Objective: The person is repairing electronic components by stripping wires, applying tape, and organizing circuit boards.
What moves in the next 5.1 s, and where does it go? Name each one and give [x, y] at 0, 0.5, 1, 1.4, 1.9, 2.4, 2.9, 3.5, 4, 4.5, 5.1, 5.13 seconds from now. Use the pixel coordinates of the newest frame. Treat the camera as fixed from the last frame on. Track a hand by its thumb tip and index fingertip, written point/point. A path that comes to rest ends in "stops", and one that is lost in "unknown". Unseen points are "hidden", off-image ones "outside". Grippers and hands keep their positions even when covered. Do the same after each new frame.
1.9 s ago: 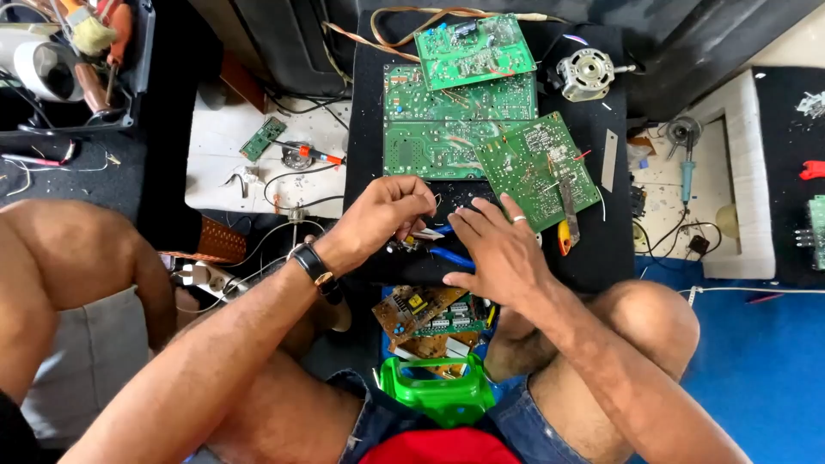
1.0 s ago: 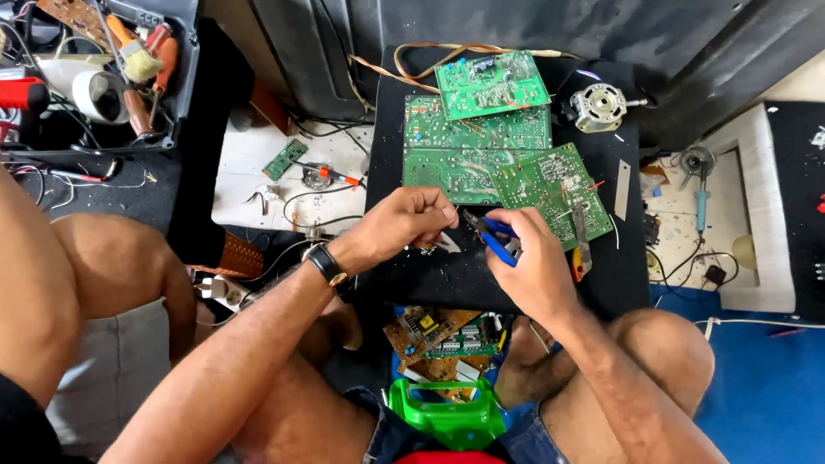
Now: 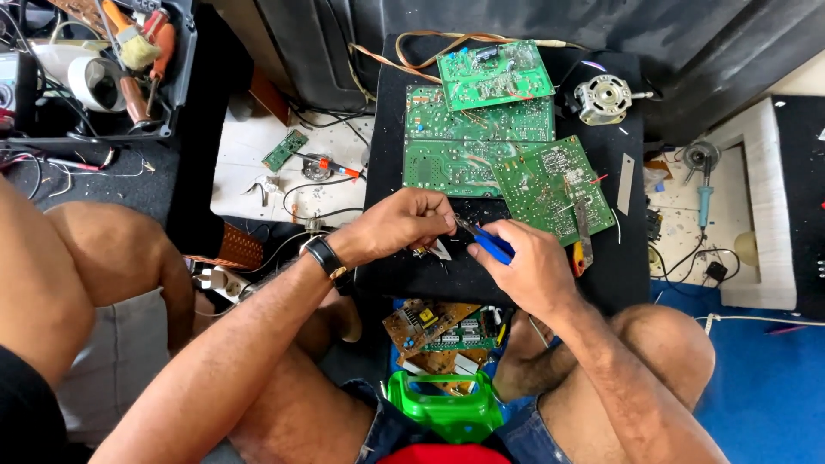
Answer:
blue-handled wire cutters: [487, 240] [498, 225] [481, 231] [489, 257] stops
thin white wire: [458, 220] [448, 221] [440, 221] [455, 231] [468, 240] [472, 241] [482, 236] [478, 234] [481, 235] [484, 238] [490, 237] [490, 230]
left hand: [456, 222]/[451, 233] [454, 223]/[449, 233] [430, 219]/[449, 212] [439, 224]/[455, 213] [459, 234]/[473, 237] [469, 251]/[473, 256] [475, 248]/[481, 259] [474, 250]/[472, 254] [472, 246]/[472, 248] [475, 249]/[485, 248] [481, 247]/[485, 235] [476, 238]/[480, 226]
right hand: [476, 247]/[478, 232] [480, 230]/[499, 222] [479, 244]/[493, 211] [459, 255]/[464, 229] [487, 230]/[479, 230] [493, 228]/[486, 231] [496, 227]/[489, 229] [491, 229]/[485, 231] [492, 226]/[486, 229] [498, 224]/[492, 227] [498, 222]/[494, 224] [501, 221]/[498, 222]

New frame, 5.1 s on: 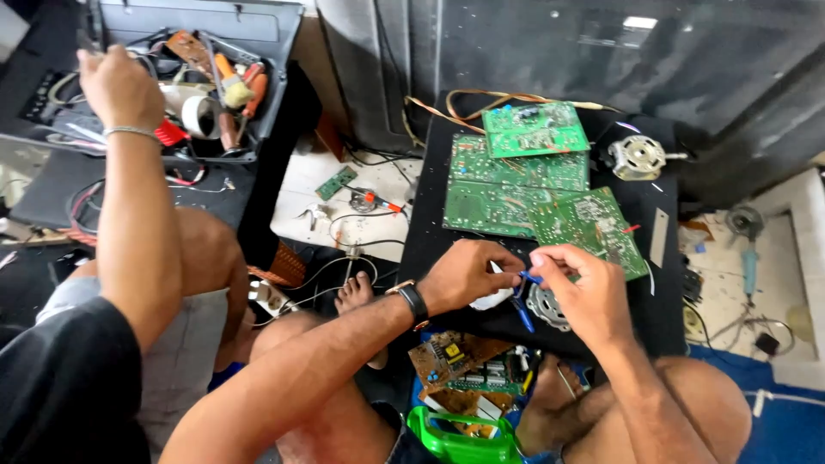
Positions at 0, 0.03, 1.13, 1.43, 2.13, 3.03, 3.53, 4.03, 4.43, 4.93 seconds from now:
roll of white tape: [200, 116] [200, 116] [209, 106] [240, 57] [511, 228] [501, 234] [494, 244] [486, 248] [512, 272] [509, 270]
thin white wire: [526, 273] [526, 267] [518, 295] [518, 295] hidden hidden hidden hidden hidden hidden
left hand: [517, 279]/[522, 270] [513, 271]/[518, 261] [222, 109]/[202, 118] [108, 53]/[121, 63] [512, 242]/[511, 203] [508, 271]/[522, 226] [505, 277]/[510, 236] [495, 271]/[498, 261] [505, 284]/[525, 266] [497, 273]/[508, 276]
right hand: [535, 258]/[531, 259] [538, 257]/[535, 258] [544, 248]/[542, 245] [552, 241]/[549, 237] [555, 251]/[557, 242] [533, 256]/[536, 263] [521, 262]/[527, 264] [522, 272]/[520, 278] [526, 289]/[522, 287] [533, 284]/[531, 284]

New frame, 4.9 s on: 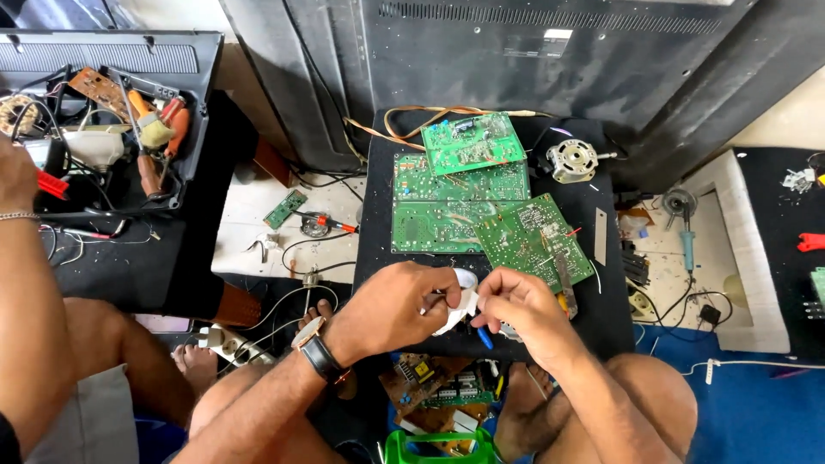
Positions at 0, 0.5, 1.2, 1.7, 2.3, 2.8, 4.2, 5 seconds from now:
blue-handled wire cutters: [483, 335] [483, 335] [483, 335] [483, 335] [483, 335] [483, 335] [483, 335] [480, 296]
roll of white tape: [456, 294] [440, 281] [435, 277] [463, 296] [477, 272] [467, 302] [455, 284] [407, 302]
strip of white tape: hidden hidden [471, 281] [487, 289] [484, 286] [473, 269] [436, 237] [397, 247]
left hand: [441, 303]/[453, 305] [439, 301]/[451, 280] [450, 289]/[468, 264] [490, 303]/[486, 273] [490, 298]/[502, 251] [472, 268]/[491, 226] [433, 235]/[470, 243] [395, 250]/[422, 239]
right hand: [481, 306]/[479, 306] [461, 299]/[466, 312] [489, 287]/[495, 304] [505, 290]/[501, 299] [479, 301]/[491, 320] [482, 289]/[475, 297] [451, 309]/[464, 317] [483, 300]/[496, 293]

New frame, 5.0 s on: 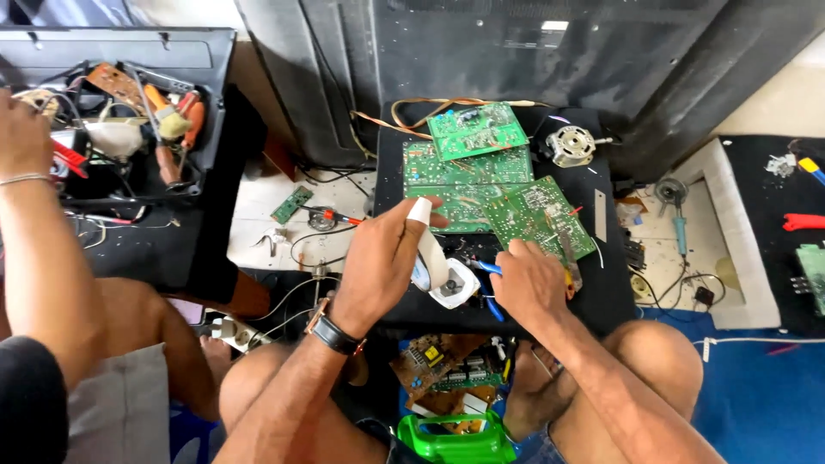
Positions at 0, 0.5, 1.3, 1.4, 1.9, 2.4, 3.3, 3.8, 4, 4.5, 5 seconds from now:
blue-handled wire cutters: [487, 276] [487, 255] [373, 282] [372, 282] [378, 277] [377, 266] [367, 284] stops
roll of white tape: [431, 263] [395, 252] [403, 242] [404, 244] [406, 236] [400, 222] [406, 233] [398, 244] [391, 239] [384, 233] [384, 229]
strip of white tape: [420, 213] [359, 213] [355, 218] [355, 218] [354, 222] [343, 220] [339, 222] [335, 226] [339, 229] [331, 229] [326, 231]
left hand: [420, 214]/[442, 206] [354, 214]/[375, 195] [352, 218]/[370, 190] [352, 220]/[370, 190] [350, 222]/[368, 192] [341, 217]/[367, 192] [337, 222]/[373, 207] [333, 222]/[367, 209] [335, 225]/[365, 214] [329, 223]/[363, 210] [325, 223]/[357, 205]
right hand: [492, 278]/[504, 271] [488, 279]/[491, 268] [363, 309]/[352, 279] [365, 306]/[352, 275] [372, 279]/[360, 255] [367, 272]/[360, 283] [367, 280]/[345, 301] [370, 280]/[345, 310] [371, 283]/[354, 309] [369, 276]/[348, 310] [363, 274]/[350, 305]

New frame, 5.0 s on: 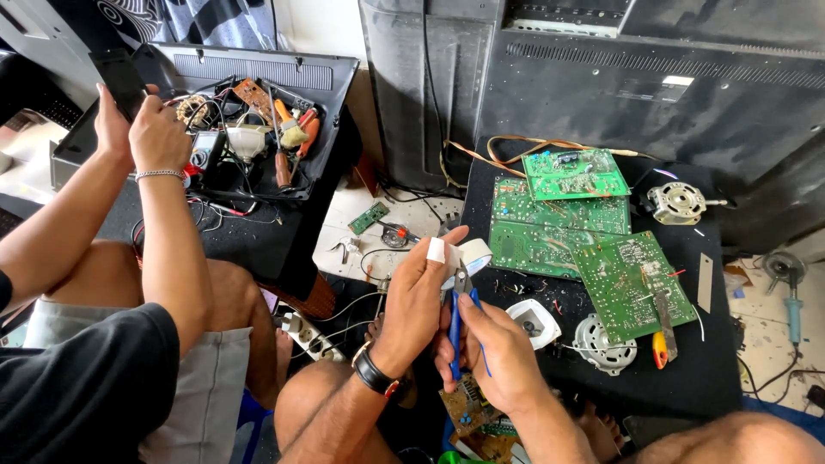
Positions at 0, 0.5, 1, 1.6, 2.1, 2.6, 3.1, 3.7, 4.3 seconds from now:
blue-handled wire cutters: [464, 309] [472, 312] [485, 331] [558, 265] [550, 300] [404, 207] [397, 237] [640, 277] [622, 282]
roll of white tape: [474, 256] [477, 260] [485, 267] [517, 266] [512, 323] [377, 232] [260, 172] stops
strip of white tape: [438, 251] [433, 249] [444, 256] [470, 261] [386, 244] [410, 275] [387, 255] [534, 297] [595, 314]
left hand: [442, 245]/[468, 232] [433, 240]/[471, 238] [446, 248]/[481, 254] [471, 257]/[499, 279] [385, 239]/[415, 268] [405, 264]/[441, 292] [387, 246]/[417, 279] [537, 299]/[526, 329] [612, 324]/[608, 349]
right hand: [463, 298]/[443, 326] [469, 306]/[455, 343] [478, 322]/[466, 356] [510, 280]/[534, 256] [513, 310]/[503, 299] [368, 227]/[375, 235] [377, 216]/[364, 238] [624, 286]/[646, 263] [617, 296]/[603, 276]

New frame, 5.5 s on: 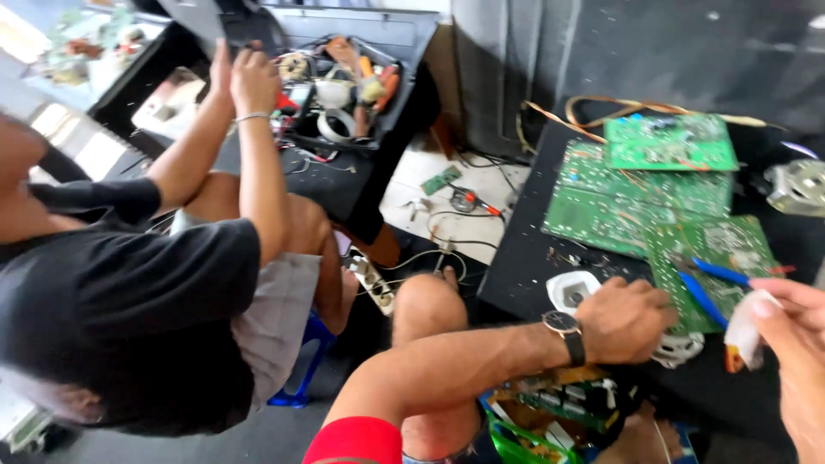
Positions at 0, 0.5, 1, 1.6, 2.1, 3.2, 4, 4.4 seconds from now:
strip of white tape: [748, 322] hidden hidden [666, 325] [666, 339] [650, 315] stops
left hand: [663, 332]/[669, 322] [642, 319]/[643, 312] [653, 312]/[650, 313] [654, 317]/[646, 321] [648, 313]/[647, 316] [650, 335]/[645, 315] [651, 320]/[650, 329] [648, 331]/[650, 338]

